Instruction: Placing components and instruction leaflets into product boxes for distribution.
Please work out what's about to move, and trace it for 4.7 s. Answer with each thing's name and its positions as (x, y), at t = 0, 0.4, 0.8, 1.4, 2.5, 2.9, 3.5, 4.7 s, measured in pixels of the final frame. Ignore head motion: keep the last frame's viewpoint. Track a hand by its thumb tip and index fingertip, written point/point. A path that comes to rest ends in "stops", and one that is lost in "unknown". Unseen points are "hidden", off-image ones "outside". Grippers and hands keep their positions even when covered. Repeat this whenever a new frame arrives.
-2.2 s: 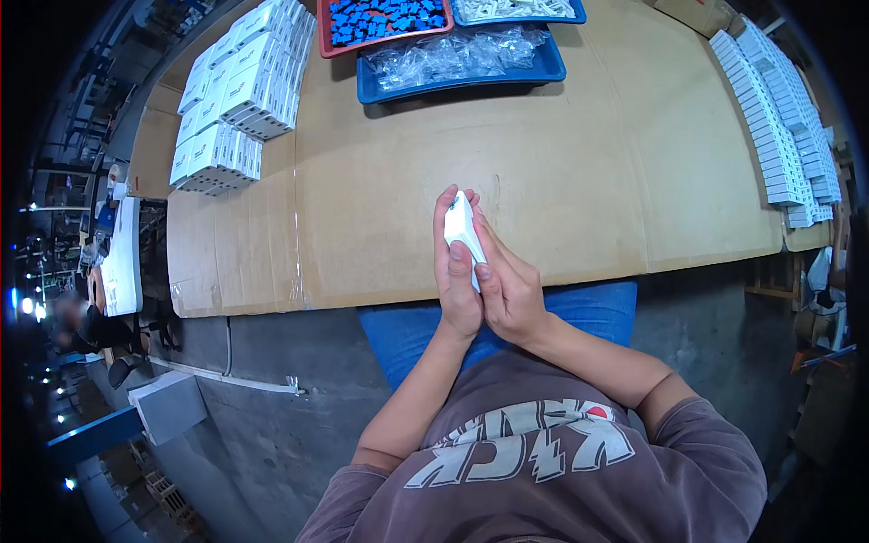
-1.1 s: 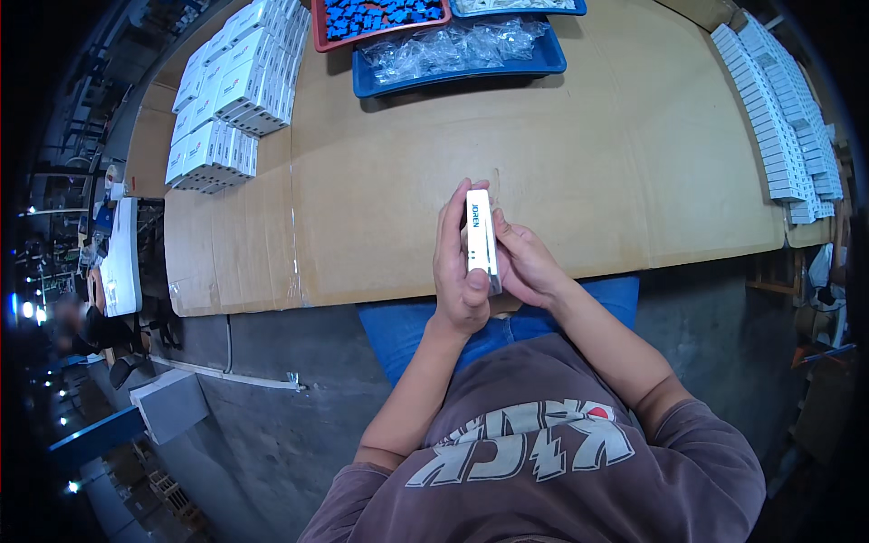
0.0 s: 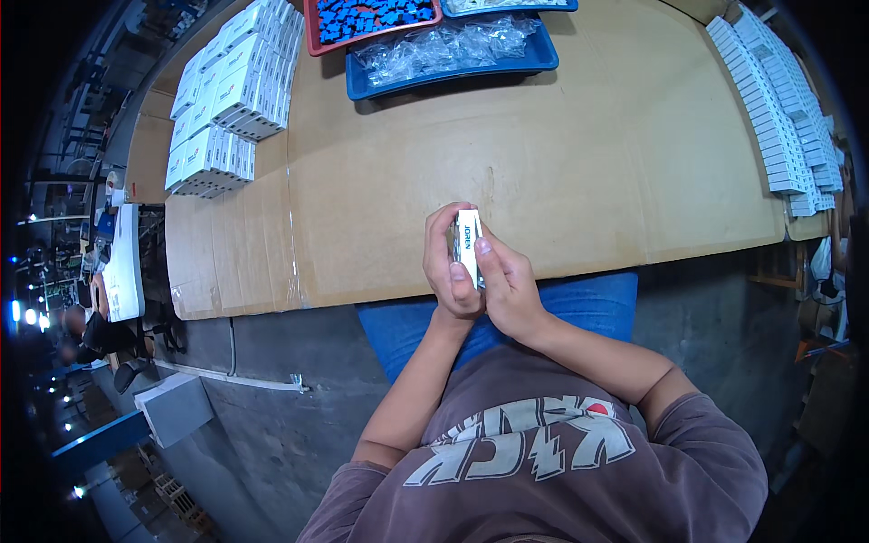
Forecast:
white printed product box: (468, 244) (463, 241) (438, 223) (488, 242) (480, 222) (453, 221) (455, 225) (452, 229)
left hand: (460, 262)/(459, 208) (454, 261)/(449, 202) (402, 235)/(421, 188) (456, 228)/(494, 213) (507, 240)/(450, 192) (432, 220)/(460, 209) (447, 224)/(475, 221) (417, 219)/(433, 181)
right hand: (478, 245)/(464, 216) (474, 238)/(460, 211) (472, 273)/(472, 208) (482, 285)/(481, 206) (531, 205)/(470, 190) (479, 251)/(465, 210) (483, 246)/(475, 217) (461, 254)/(460, 210)

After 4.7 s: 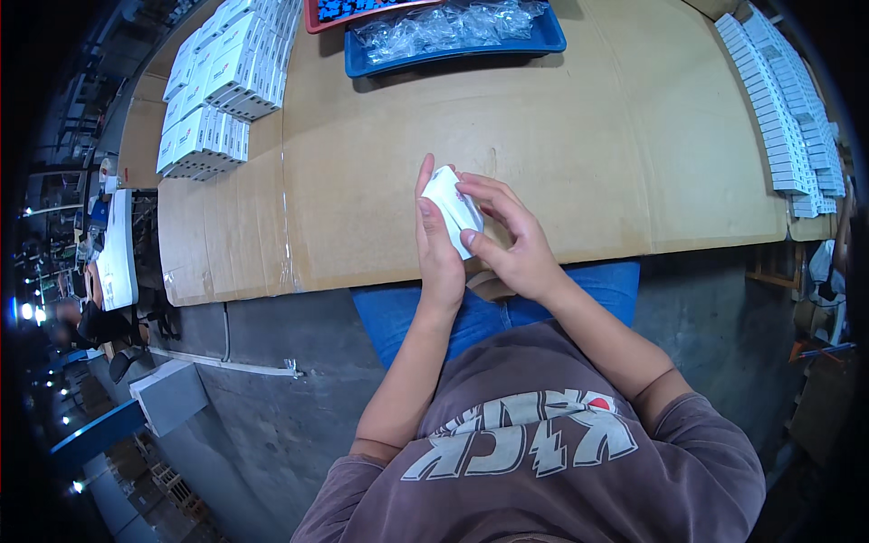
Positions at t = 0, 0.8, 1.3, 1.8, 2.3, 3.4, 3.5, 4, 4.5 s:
white printed product box: (452, 210) (446, 216) (450, 218) (461, 218) (454, 225) (483, 223) (485, 230) (499, 202) (458, 199)
left hand: (416, 199)/(433, 161) (424, 217)/(429, 169) (418, 225)/(422, 162) (460, 250)/(428, 162) (460, 244)/(442, 182) (431, 202)/(483, 185) (444, 200)/(498, 191) (449, 208)/(500, 192) (428, 194)/(451, 170)
right hand: (461, 237)/(461, 191) (463, 243)/(460, 199) (484, 199)/(450, 210) (484, 197)/(456, 204) (456, 230)/(454, 199) (479, 259)/(476, 179) (479, 265)/(470, 188) (489, 255)/(492, 174) (495, 239)/(484, 185)

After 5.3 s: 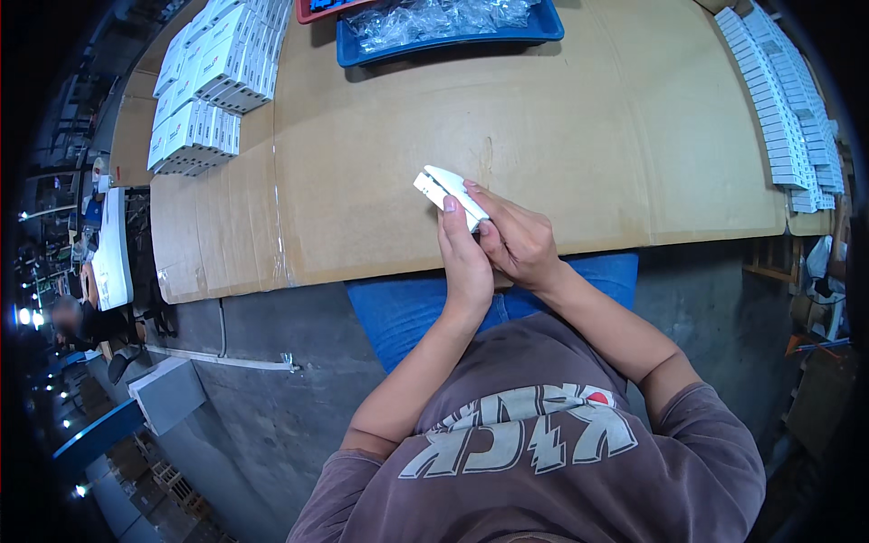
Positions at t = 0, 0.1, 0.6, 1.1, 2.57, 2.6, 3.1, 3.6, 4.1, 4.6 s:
white printed product box: (452, 197) (452, 199) (446, 197) (469, 199) (433, 214) (434, 215) (448, 224) (460, 215) (462, 230) (462, 238)
left hand: (443, 200)/(472, 191) (442, 201)/(472, 193) (435, 202)/(464, 187) (502, 240)/(434, 151) (386, 216)/(405, 158) (382, 217)/(402, 158) (377, 232)/(433, 158) (479, 233)/(443, 162) (464, 255)/(450, 185) (459, 260)/(448, 192)
right hand: (481, 220)/(476, 187) (478, 222)/(474, 190) (478, 221)/(470, 189) (471, 208)/(465, 181) (458, 229)/(451, 190) (461, 223)/(452, 186) (488, 205)/(477, 222) (484, 193)/(468, 187) (474, 221)/(453, 204) (479, 224)/(452, 229)

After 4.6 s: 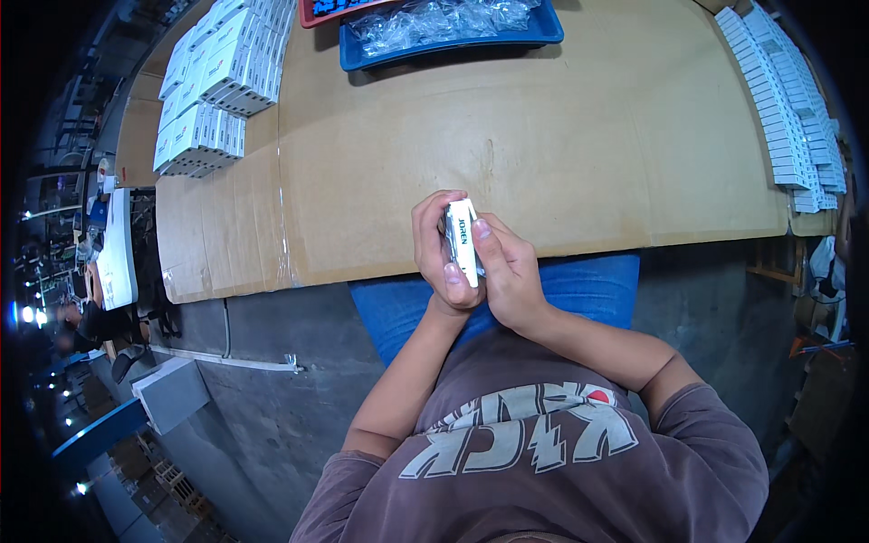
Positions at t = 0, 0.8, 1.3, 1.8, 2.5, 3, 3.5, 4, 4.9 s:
white printed product box: (462, 239) (443, 210) (486, 237) (477, 230) (450, 204) (458, 200) (452, 190) (460, 197) (442, 206)
left hand: (458, 260)/(449, 194) (391, 207)/(428, 170) (446, 207)/(492, 194) (436, 212)/(484, 200) (433, 205)/(463, 191) (442, 198)/(474, 196) (450, 193)/(430, 152) (445, 195)/(430, 151) (399, 213)/(427, 163)
right hand: (479, 225)/(453, 230) (472, 262)/(460, 189) (476, 274)/(480, 206) (477, 282)/(472, 204) (481, 239)/(467, 196) (487, 228)/(483, 194) (495, 209)/(472, 177) (470, 216)/(469, 177) (457, 244)/(457, 195)

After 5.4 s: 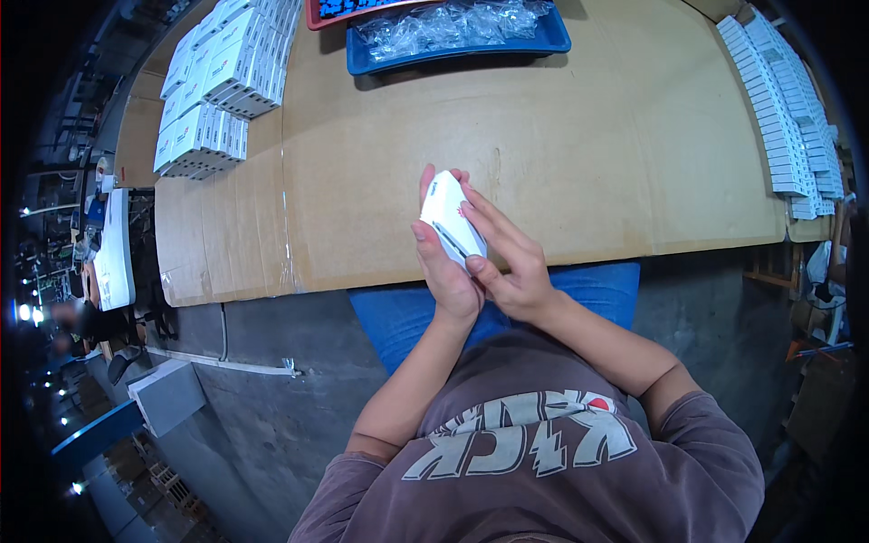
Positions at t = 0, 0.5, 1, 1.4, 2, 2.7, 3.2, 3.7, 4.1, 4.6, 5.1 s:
white printed product box: (451, 220) (475, 231) (476, 224) (474, 235) (479, 213) (491, 222) (492, 202) (458, 193) (462, 203) (455, 209) (466, 211)
left hand: (402, 229)/(432, 170) (439, 261)/(459, 165) (495, 251)/(465, 175) (468, 258)/(462, 188) (498, 246)/(449, 164) (456, 200)/(499, 186) (501, 212)/(447, 159) (442, 188)/(470, 183) (450, 199)/(480, 203) (441, 210)/(471, 201) (494, 249)/(439, 162)
right hand: (471, 254)/(465, 210) (509, 205)/(473, 218) (474, 223)/(473, 197) (482, 232)/(466, 202) (506, 197)/(473, 186) (481, 267)/(479, 183) (536, 184)/(486, 159) (484, 228)/(474, 188) (487, 225)/(482, 196) (485, 231)/(478, 199) (478, 213)/(464, 188)

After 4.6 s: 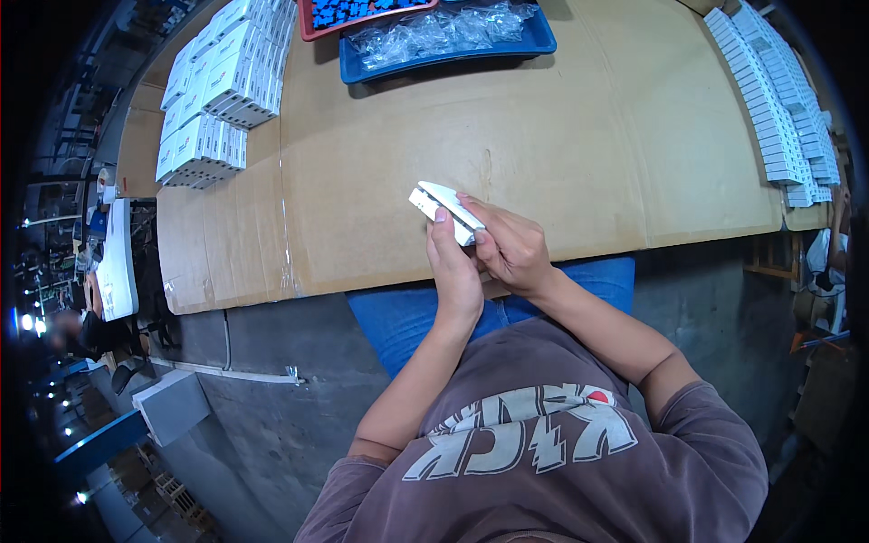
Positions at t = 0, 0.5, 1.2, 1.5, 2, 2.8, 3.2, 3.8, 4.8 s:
white printed product box: (447, 212) (457, 213) (442, 209) (444, 216) (446, 219) (457, 222) (458, 233) (438, 216) (479, 240)
left hand: (434, 214)/(463, 204) (485, 249)/(429, 167) (406, 219)/(423, 164) (401, 223)/(425, 168) (400, 232)/(425, 166) (472, 243)/(444, 178) (457, 257)/(442, 193) (392, 217)/(421, 175) (435, 212)/(483, 208)
right hand: (476, 231)/(469, 201) (468, 214)/(455, 192) (454, 250)/(454, 198) (460, 249)/(461, 200) (481, 205)/(455, 207) (459, 224)/(457, 197) (467, 237)/(453, 205) (459, 273)/(463, 185) (473, 285)/(457, 220)

